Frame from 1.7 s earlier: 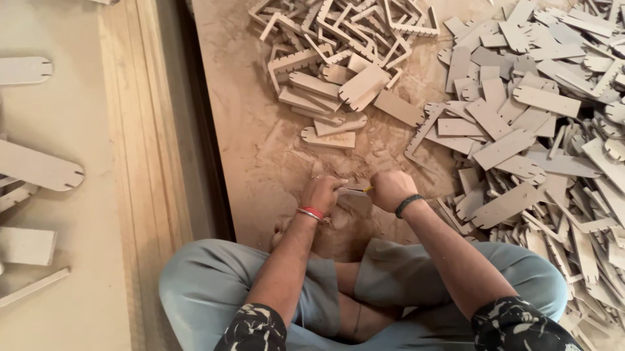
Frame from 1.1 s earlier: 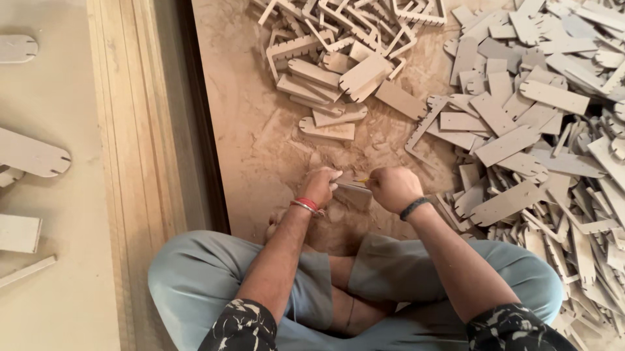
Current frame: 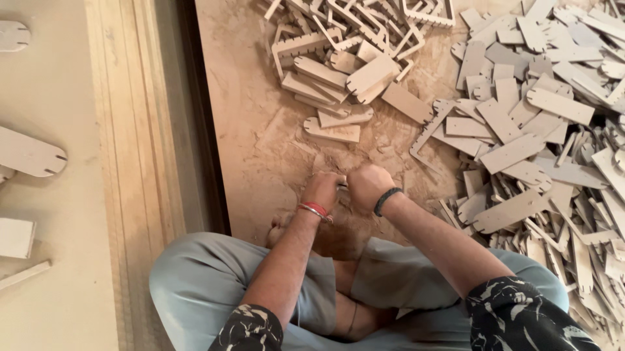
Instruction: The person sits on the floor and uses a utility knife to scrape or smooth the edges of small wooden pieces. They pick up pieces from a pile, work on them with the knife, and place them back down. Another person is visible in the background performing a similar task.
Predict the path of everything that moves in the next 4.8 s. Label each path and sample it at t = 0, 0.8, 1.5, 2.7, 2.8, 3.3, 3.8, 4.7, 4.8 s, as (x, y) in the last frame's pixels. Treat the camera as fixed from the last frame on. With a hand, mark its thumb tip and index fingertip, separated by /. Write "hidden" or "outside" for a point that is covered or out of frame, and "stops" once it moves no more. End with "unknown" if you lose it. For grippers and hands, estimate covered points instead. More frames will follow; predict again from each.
small yellow-handled knife tool: (346, 185) (360, 181) (359, 178) (353, 180) (353, 181) (345, 195) (561, 186) (377, 176) (376, 175)
flat notched wooden piece: (345, 193) (345, 185) (346, 179) (334, 163) (334, 164) (329, 177) (607, 138) hidden hidden
flat notched wooden piece: (345, 194) (342, 187) (339, 182) (328, 169) (328, 169) (323, 148) (320, 157) (346, 176) (346, 177)
flat notched wooden piece: (343, 196) (339, 188) (335, 183) (325, 172) (325, 172) hidden hidden (346, 180) (346, 180)
left hand: (334, 185)/(347, 180) (351, 173)/(337, 163) (343, 167)/(339, 164) (328, 153)/(321, 151) (327, 154)/(319, 151) (301, 141)/(299, 140) (309, 153)/(308, 149) (327, 179)/(330, 171) (328, 179)/(332, 173)
right hand: (355, 195)/(359, 191) (356, 183)/(362, 183) (361, 180)/(367, 179) (349, 192)/(361, 182) (349, 190)/(360, 184) (351, 197)/(357, 196) (550, 176)/(535, 175) (379, 181)/(380, 173) (377, 179)/(378, 174)

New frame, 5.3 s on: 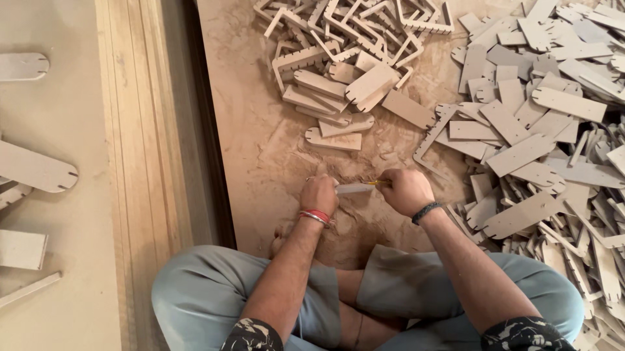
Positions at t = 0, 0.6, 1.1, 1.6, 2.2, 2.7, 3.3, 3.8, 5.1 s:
small yellow-handled knife tool: (377, 182) (371, 186) (368, 183) (359, 179) hidden hidden (361, 186) (363, 186) (360, 182)
flat notched wooden piece: (352, 191) (351, 195) (353, 193) (350, 188) (348, 199) (345, 193) (340, 186) (340, 186) (347, 196)
left hand: (335, 190)/(338, 186) (336, 191)/(338, 188) (334, 185)/(337, 184) (332, 186)/(336, 186) (333, 177)/(335, 179) (324, 155)/(314, 144) (348, 169)/(328, 155) (350, 173)/(334, 151) (345, 175)/(337, 178)
right hand: (380, 184)/(382, 182) (375, 189)/(376, 185) (376, 186)/(373, 186) (367, 180)/(368, 178) (362, 179)/(366, 174) (307, 148)/(314, 145) (360, 185)/(364, 182) (359, 185)/(366, 189) (361, 183)/(366, 180)

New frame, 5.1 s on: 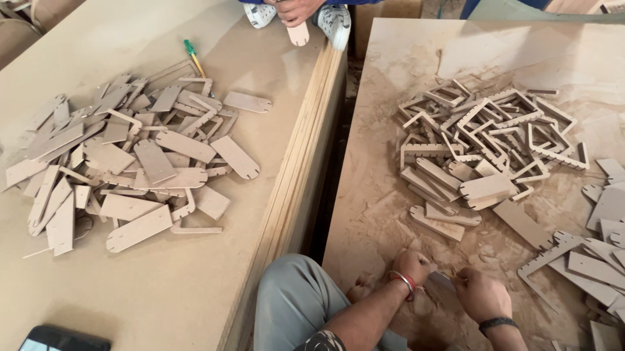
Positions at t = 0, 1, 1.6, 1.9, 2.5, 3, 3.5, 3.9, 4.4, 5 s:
small yellow-handled knife tool: (453, 278) (453, 276) (446, 277) (442, 272) (459, 270) (462, 273) (485, 263) (482, 265) (506, 280) (594, 289)
flat notched wooden piece: (440, 282) (439, 284) (436, 286) (433, 283) (447, 281) (448, 285) (443, 260) (458, 254) (484, 264) hidden
flat notched wooden piece: (437, 285) (436, 287) (433, 289) (430, 285) (441, 282) (439, 285) (436, 265) (432, 270) (421, 261) (416, 229)
left hand: (441, 263)/(431, 264) (443, 267)/(435, 266) (443, 268)/(433, 266) (441, 267)/(435, 264) (447, 254)/(433, 238) (453, 262)/(449, 256) (427, 240)/(425, 238) (428, 242)/(438, 227) (416, 228)/(425, 221) (423, 229)/(426, 226)
right hand: (455, 279)/(460, 279) (452, 278)/(457, 278) (449, 277)/(454, 278) (442, 274)/(449, 274) (456, 269)/(457, 272) (458, 269)/(458, 271) (466, 276)/(470, 268) (473, 267)/(469, 271) (503, 274)/(498, 281) (586, 285)/(575, 282)

